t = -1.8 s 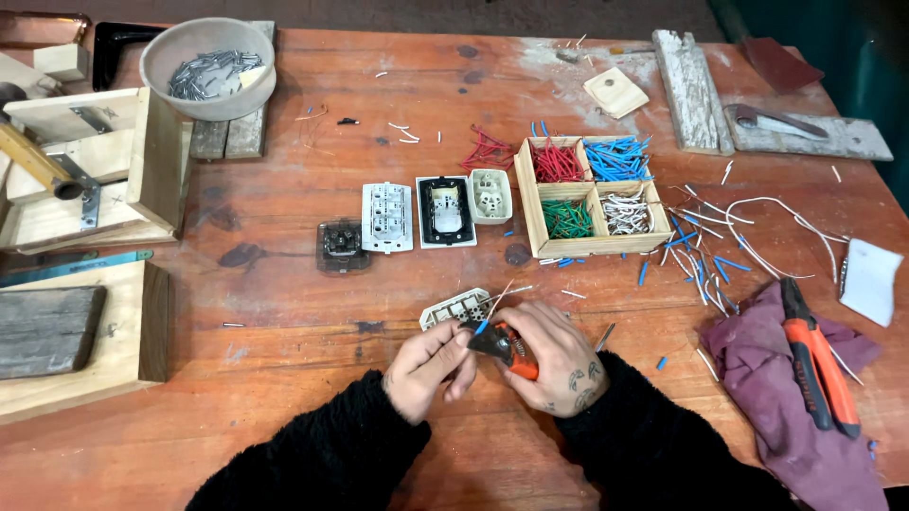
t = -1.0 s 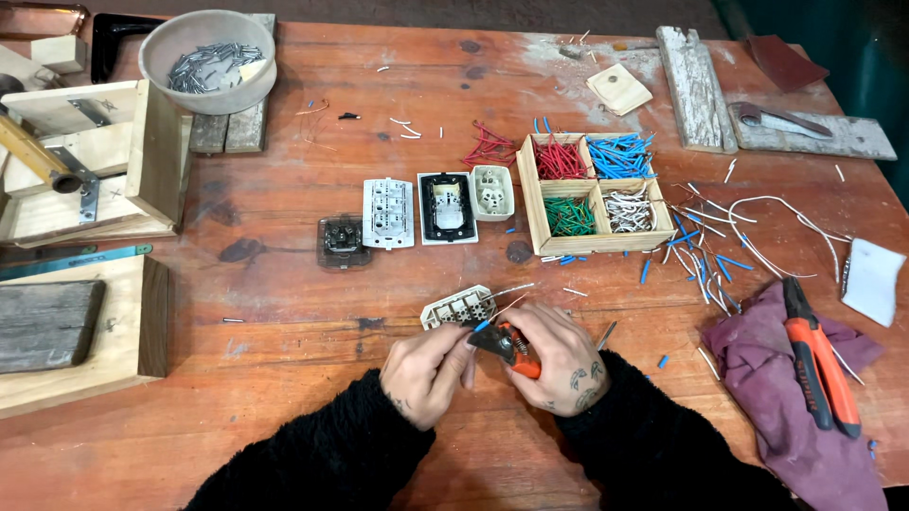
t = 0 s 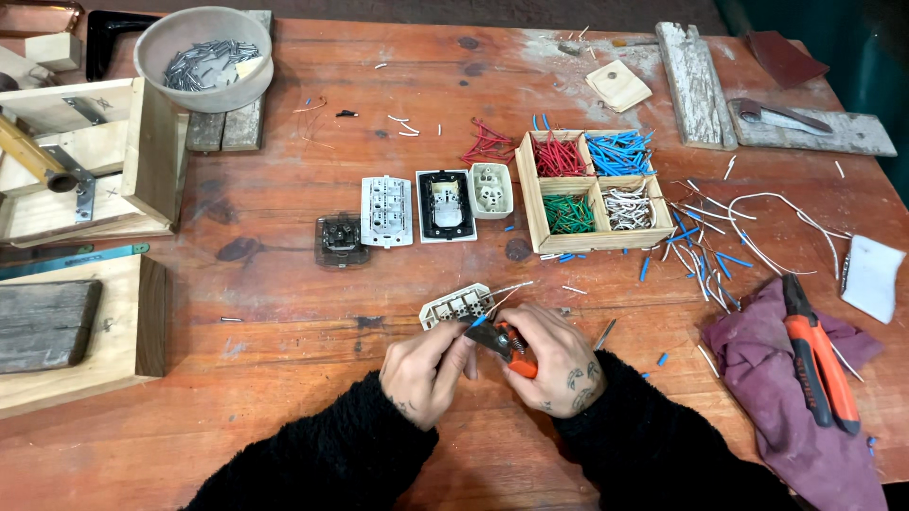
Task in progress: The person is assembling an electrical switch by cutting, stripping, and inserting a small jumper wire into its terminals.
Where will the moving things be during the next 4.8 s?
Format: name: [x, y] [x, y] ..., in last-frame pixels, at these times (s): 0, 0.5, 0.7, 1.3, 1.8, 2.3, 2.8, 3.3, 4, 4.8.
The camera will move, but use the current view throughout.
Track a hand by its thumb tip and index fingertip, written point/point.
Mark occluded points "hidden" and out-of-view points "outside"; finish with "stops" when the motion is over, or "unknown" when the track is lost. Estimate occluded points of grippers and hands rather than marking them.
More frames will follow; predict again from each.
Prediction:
left hand: [466, 339]/[474, 338] [467, 339]/[482, 361] [469, 347]/[489, 361] [470, 339]/[477, 344] [469, 340]/[479, 341] [472, 342]/[472, 354] [471, 342]/[472, 341] [469, 335]/[484, 337] [473, 345]/[465, 345] [469, 343]/[455, 349]
right hand: [505, 360]/[498, 321] [505, 365]/[495, 333] [494, 373]/[491, 368] [503, 360]/[497, 316] [488, 358]/[494, 317] [490, 361]/[496, 327] [488, 359]/[493, 317] [489, 365]/[483, 323] [496, 361]/[498, 320] [493, 361]/[500, 321]

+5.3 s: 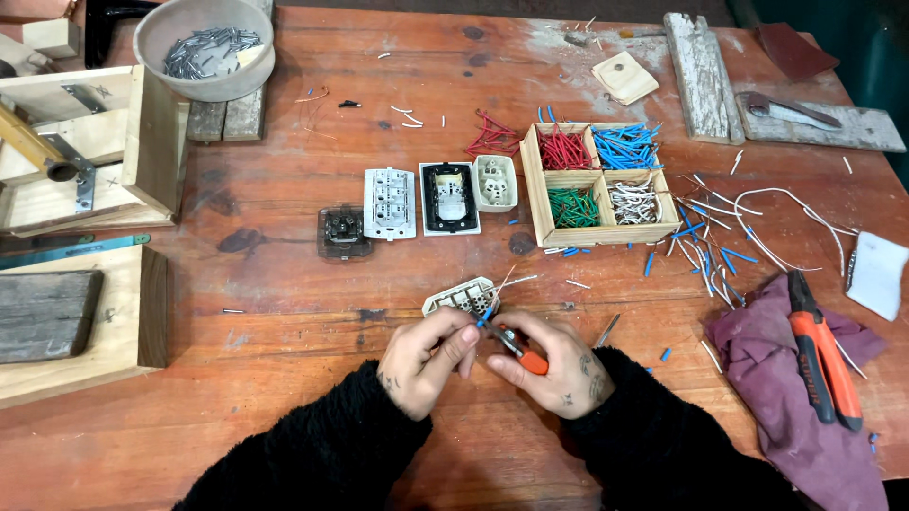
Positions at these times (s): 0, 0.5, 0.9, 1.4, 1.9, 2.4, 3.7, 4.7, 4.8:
orange-handled cutting pliers: [523, 353] [523, 353] [520, 353] [516, 354] [725, 271] [549, 349] [519, 371] [700, 258] [721, 258]
short blue wire with stripped copper end: [489, 311] [491, 306] [490, 310] [482, 317] [502, 329] [488, 319] [484, 329] [488, 348] [483, 339]
left hand: [473, 332]/[474, 348] [472, 332]/[476, 343] [475, 334]/[474, 343] [478, 343]/[470, 354] [489, 359]/[480, 370] [477, 343]/[478, 337] [477, 347]/[459, 366] [482, 364]/[478, 367] [478, 360]/[477, 364]
right hand: [492, 361]/[490, 323] [491, 360]/[494, 316] [492, 357]/[498, 317] [483, 365]/[491, 324] [713, 275]/[697, 238] [520, 359]/[524, 305] [504, 380]/[487, 351] [670, 256]/[672, 234] [692, 252]/[695, 232]

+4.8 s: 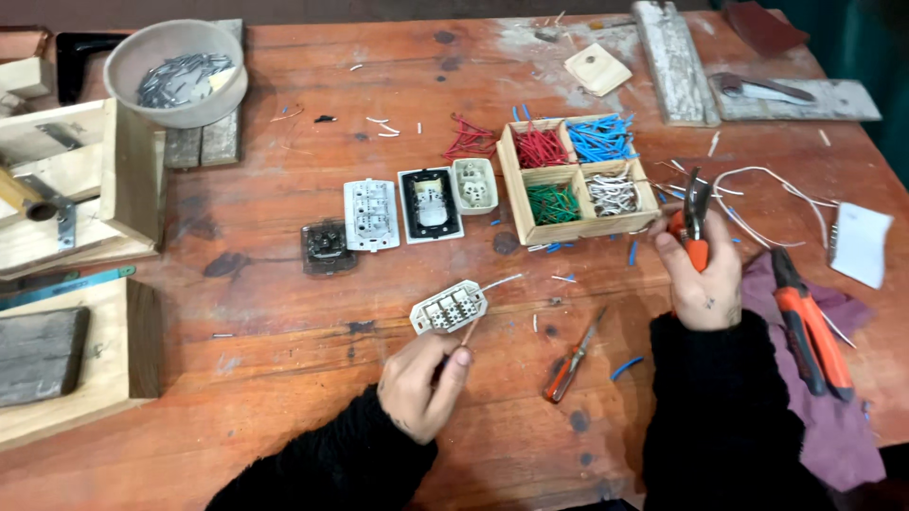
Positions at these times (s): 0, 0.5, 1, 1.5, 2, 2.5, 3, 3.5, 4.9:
orange-handled cutting pliers: [692, 240] [726, 240] stops
short blue wire with stripped copper end: [466, 339] [468, 338] [473, 316] [476, 334] [491, 336] [491, 333] [487, 339] [489, 339] [495, 349]
left hand: [462, 360]/[462, 364] [471, 349]/[471, 348] [475, 323]/[469, 312] [481, 338]/[461, 345] [482, 355]/[487, 383] [483, 352]/[490, 383] [484, 352]/[489, 375] [484, 354]/[493, 383] [492, 367]/[508, 381]
right hand: [667, 235]/[668, 215] [692, 250]/[726, 221] [477, 316]/[473, 301] [485, 328]/[483, 326] [492, 342]/[490, 348] [490, 340]/[487, 344] [489, 340]/[487, 342] [492, 341]/[491, 345] [502, 335]/[502, 340]

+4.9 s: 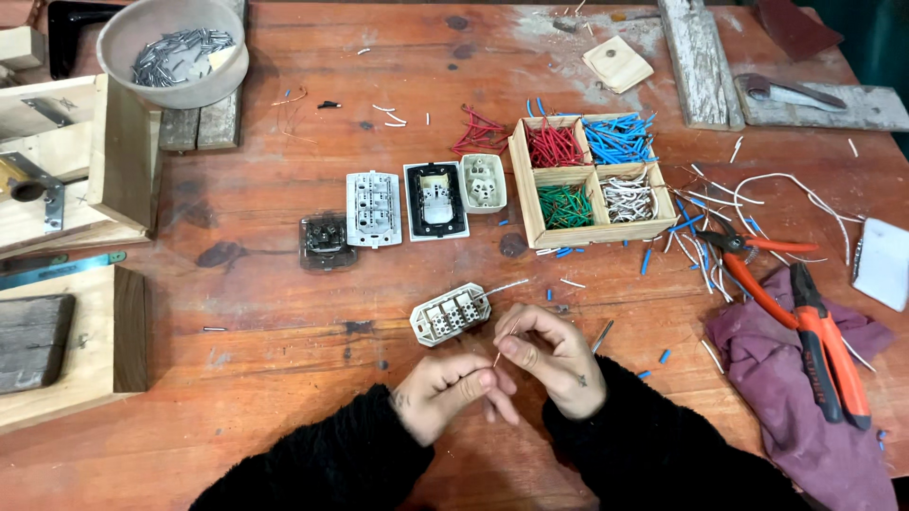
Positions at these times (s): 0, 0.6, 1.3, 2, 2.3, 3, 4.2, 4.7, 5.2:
short blue wire with stripped copper end: [497, 356] [494, 359] [498, 359] [468, 330] [470, 326] [490, 339] [493, 349] [493, 356] [494, 362]
left hand: [493, 376]/[509, 390] [506, 387]/[498, 362] [498, 381]/[501, 352] [459, 338]/[479, 333] [461, 340]/[454, 308] [473, 360]/[467, 341] [489, 367]/[481, 376] [485, 374]/[484, 386] [485, 373]/[501, 397]
right hand: [505, 342]/[506, 348] [511, 341]/[510, 341] [522, 333]/[519, 337] outside [510, 314]/[494, 308] [488, 342]/[483, 344] [496, 346]/[492, 348] [500, 348]/[496, 351] [504, 343]/[505, 350]

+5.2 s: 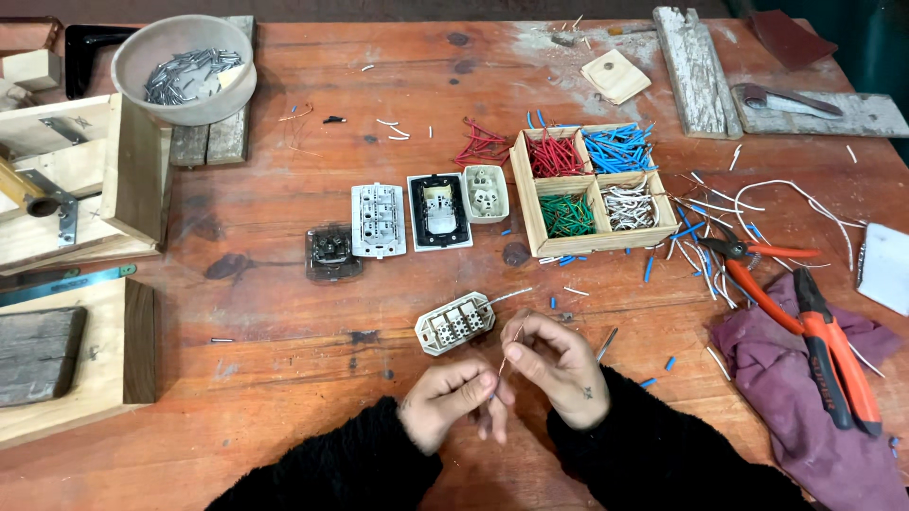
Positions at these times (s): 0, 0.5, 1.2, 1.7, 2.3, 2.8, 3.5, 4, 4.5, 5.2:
short blue wire with stripped copper end: [501, 368] [507, 378] [499, 335] [529, 276] [556, 281] [534, 295] [527, 300] [525, 298] [523, 298] [513, 306]
white switch module with white lead: [456, 322] [456, 322] [456, 322] [454, 315] [445, 292] [453, 299] [456, 302] [457, 303] [460, 305] [464, 307]
left hand: [492, 378]/[509, 403] [491, 390]/[505, 419] [489, 362]/[454, 350] [467, 329]/[444, 280] [452, 316]/[433, 271] [449, 326]/[435, 276] [454, 327]/[441, 278] [455, 328]/[441, 280] [462, 334]/[446, 276] [466, 337]/[451, 282]
right hand: [511, 348]/[512, 355] [634, 290]/[624, 281] [500, 341]/[486, 341] [547, 292]/[531, 274] [588, 291]/[576, 268] [565, 298]/[554, 283] [554, 302]/[540, 288] [553, 296]/[539, 287] [551, 286]/[548, 293] [530, 301]/[530, 306]

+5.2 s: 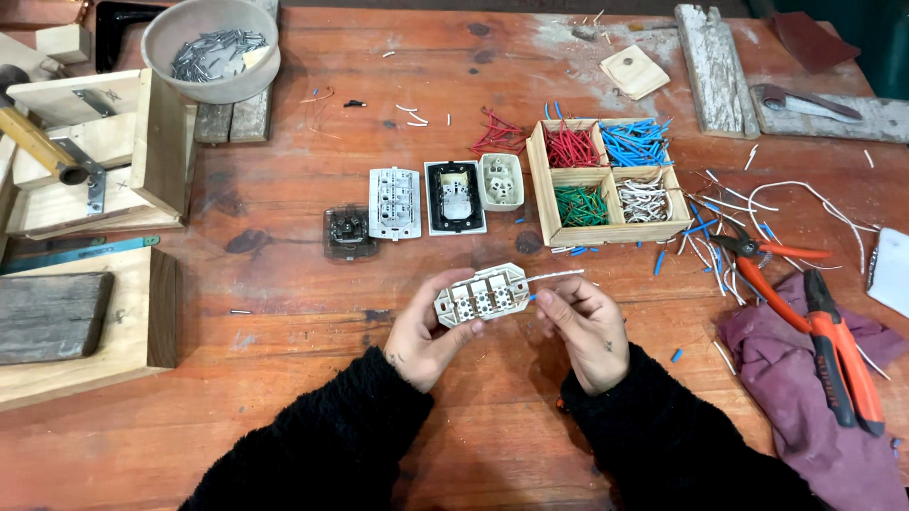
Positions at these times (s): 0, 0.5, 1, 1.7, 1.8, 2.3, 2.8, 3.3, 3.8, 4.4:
short blue wire with stripped copper end: [527, 298] [513, 312] [513, 306] [514, 310] [519, 316] [531, 326] [543, 318] [521, 349] [515, 344] [537, 334]
white switch module with white lead: [481, 295] [483, 302] [478, 299] [480, 300] [485, 305] [500, 312] [514, 302] [504, 317] [521, 309] [498, 315]
left hand: [481, 326]/[468, 272] [483, 329]/[473, 278] [477, 323]/[465, 272] [478, 325]/[468, 272] [480, 325]/[470, 274] [487, 333]/[473, 276] [471, 311]/[466, 303] [469, 319]/[457, 327] [493, 352]/[501, 305] [489, 351]/[476, 275]
right hand: [545, 293]/[544, 299] [522, 311]/[526, 308] [526, 315]/[522, 296] [530, 318]/[524, 271] [526, 324]/[521, 274] [507, 344]/[517, 276] [514, 335]/[526, 272] [494, 358]/[529, 301] [498, 343]/[514, 323] [520, 350]/[520, 287]

